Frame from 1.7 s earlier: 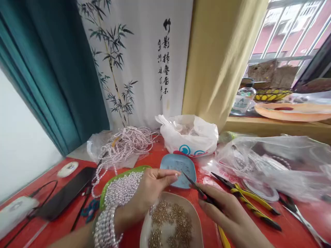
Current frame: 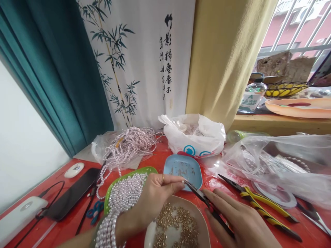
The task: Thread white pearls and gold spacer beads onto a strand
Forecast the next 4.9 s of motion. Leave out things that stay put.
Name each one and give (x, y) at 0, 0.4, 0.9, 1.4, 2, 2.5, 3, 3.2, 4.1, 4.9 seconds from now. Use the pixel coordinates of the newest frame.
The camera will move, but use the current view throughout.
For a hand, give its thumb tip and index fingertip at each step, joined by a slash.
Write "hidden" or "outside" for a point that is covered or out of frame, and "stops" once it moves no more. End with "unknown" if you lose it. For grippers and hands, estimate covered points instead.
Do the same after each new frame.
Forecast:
black-handled needle-nose pliers: (206, 201) (204, 203) (207, 202) (209, 204) (211, 204) (210, 207) (211, 207) (211, 207) (207, 202) (209, 203)
short white pearl strand: hidden hidden hidden hidden (168, 199) (170, 204) (176, 215) (176, 213) (175, 211) (178, 209)
left hand: (186, 183)/(188, 178) (183, 179)/(185, 176) (185, 181)/(187, 178) (186, 182)/(189, 178) (176, 178)/(184, 182) (188, 190)/(189, 186) (190, 193)/(188, 188) (188, 191)/(189, 186) (183, 186)/(190, 179) (189, 187)/(187, 180)
right hand: (203, 212)/(193, 196) (207, 206)/(196, 208) (208, 206)/(212, 227) (206, 209)/(199, 219) (209, 215)/(193, 197) (218, 211)/(201, 203) unknown

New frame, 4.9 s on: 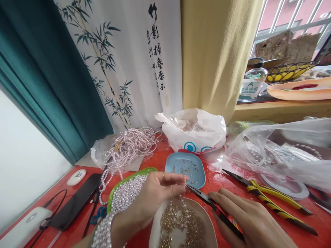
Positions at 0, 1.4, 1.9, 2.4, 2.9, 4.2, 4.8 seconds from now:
short white pearl strand: (179, 212) (175, 208) (175, 209) (176, 209) (176, 208) (175, 204) (173, 205)
left hand: (189, 188)/(187, 179) (189, 187)/(186, 182) (189, 187)/(186, 181) (189, 187)/(185, 182) (189, 187)/(185, 181) (186, 186)/(184, 185) (184, 185)/(183, 184)

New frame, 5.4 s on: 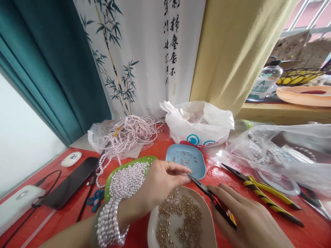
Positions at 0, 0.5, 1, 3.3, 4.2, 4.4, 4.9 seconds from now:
black-handled needle-nose pliers: (211, 196) (238, 199) hidden hidden hidden hidden hidden
short white pearl strand: (175, 194) (180, 199) (172, 203) outside (159, 243) stops
single white pearl: hidden hidden hidden hidden hidden (153, 162) (164, 171)
left hand: (192, 178)/(191, 171) (187, 182)/(193, 163) (185, 200)/(204, 185) (188, 225)/(193, 237) (139, 170)/(141, 169) (151, 165)/(154, 163) (164, 173)/(163, 168)
right hand: (215, 199)/(205, 190) (236, 206)/(235, 191) (195, 200)/(192, 206) (186, 162)/(184, 165) (187, 168)/(184, 174) (185, 167)/(181, 166) (177, 177)/(172, 178)

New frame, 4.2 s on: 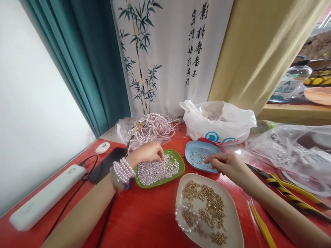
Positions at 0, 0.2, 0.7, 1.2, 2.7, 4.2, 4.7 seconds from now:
single white pearl: hidden (177, 153) (192, 159) (198, 161) (197, 167) (201, 176) (202, 172)
left hand: (162, 160)/(164, 160) (176, 156)/(177, 154) (193, 160)/(190, 157) (198, 164)/(195, 160) (199, 167)/(195, 164) (204, 177)/(199, 174) (204, 173)/(200, 170)
right hand: (210, 160)/(207, 166) (209, 158)/(204, 158) (206, 163)/(201, 164) (210, 162)/(201, 165) (199, 167)/(200, 171) (213, 190)/(209, 184) (205, 181)/(207, 177)

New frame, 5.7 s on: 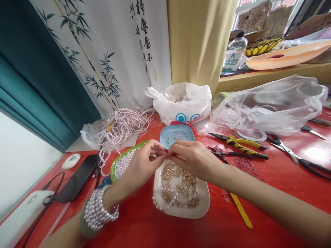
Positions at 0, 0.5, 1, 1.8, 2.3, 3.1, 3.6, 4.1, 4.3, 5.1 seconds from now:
short white pearl strand: (164, 198) (171, 200) (172, 199) (165, 189) (164, 192) (163, 197) (163, 199) (165, 200) (166, 200) (171, 202)
left hand: (169, 156)/(165, 153) (173, 190)/(173, 190) (172, 188)/(175, 186) (172, 178)/(179, 173) (179, 168)/(179, 165) (168, 171)/(173, 172) (177, 172)/(177, 172) (174, 175)/(176, 175) (174, 176)/(177, 176) (180, 172)/(178, 164)
right hand: (172, 155)/(171, 160) (189, 165)/(192, 166) (187, 169)/(190, 168) (186, 183)/(186, 181) (186, 178)/(190, 177) (182, 183)/(187, 181) (180, 181)/(186, 179) (179, 185)/(185, 182) (179, 187)/(186, 183) (184, 177)/(189, 179)

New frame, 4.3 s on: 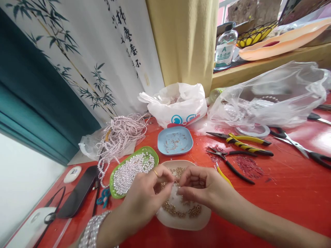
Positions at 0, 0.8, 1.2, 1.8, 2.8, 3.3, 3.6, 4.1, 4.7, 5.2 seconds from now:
black-handled needle-nose pliers: (223, 156) (223, 156) (223, 156) (223, 156) (242, 135) (193, 164) (194, 171) (192, 172) (186, 173) (183, 172)
short white pearl strand: (159, 214) (164, 215) (164, 211) (164, 206) (145, 209) hidden hidden hidden (147, 200) (147, 200)
left hand: (170, 184)/(173, 183) (174, 180)/(173, 171) (177, 185)/(184, 177) (171, 186)/(177, 175) (172, 170)/(176, 164) (169, 162)/(174, 159) (173, 165)/(176, 162) (172, 165)/(177, 172) (168, 157)/(173, 153) (169, 159)/(173, 156)
right hand: (173, 197)/(181, 191) (175, 187)/(183, 187) (178, 181)/(186, 180) (192, 178)/(186, 178) (241, 141)/(230, 141) (209, 185)/(191, 175) (208, 191)/(189, 181) (196, 183)/(178, 170) (197, 178)/(183, 178) (197, 174)/(187, 180)

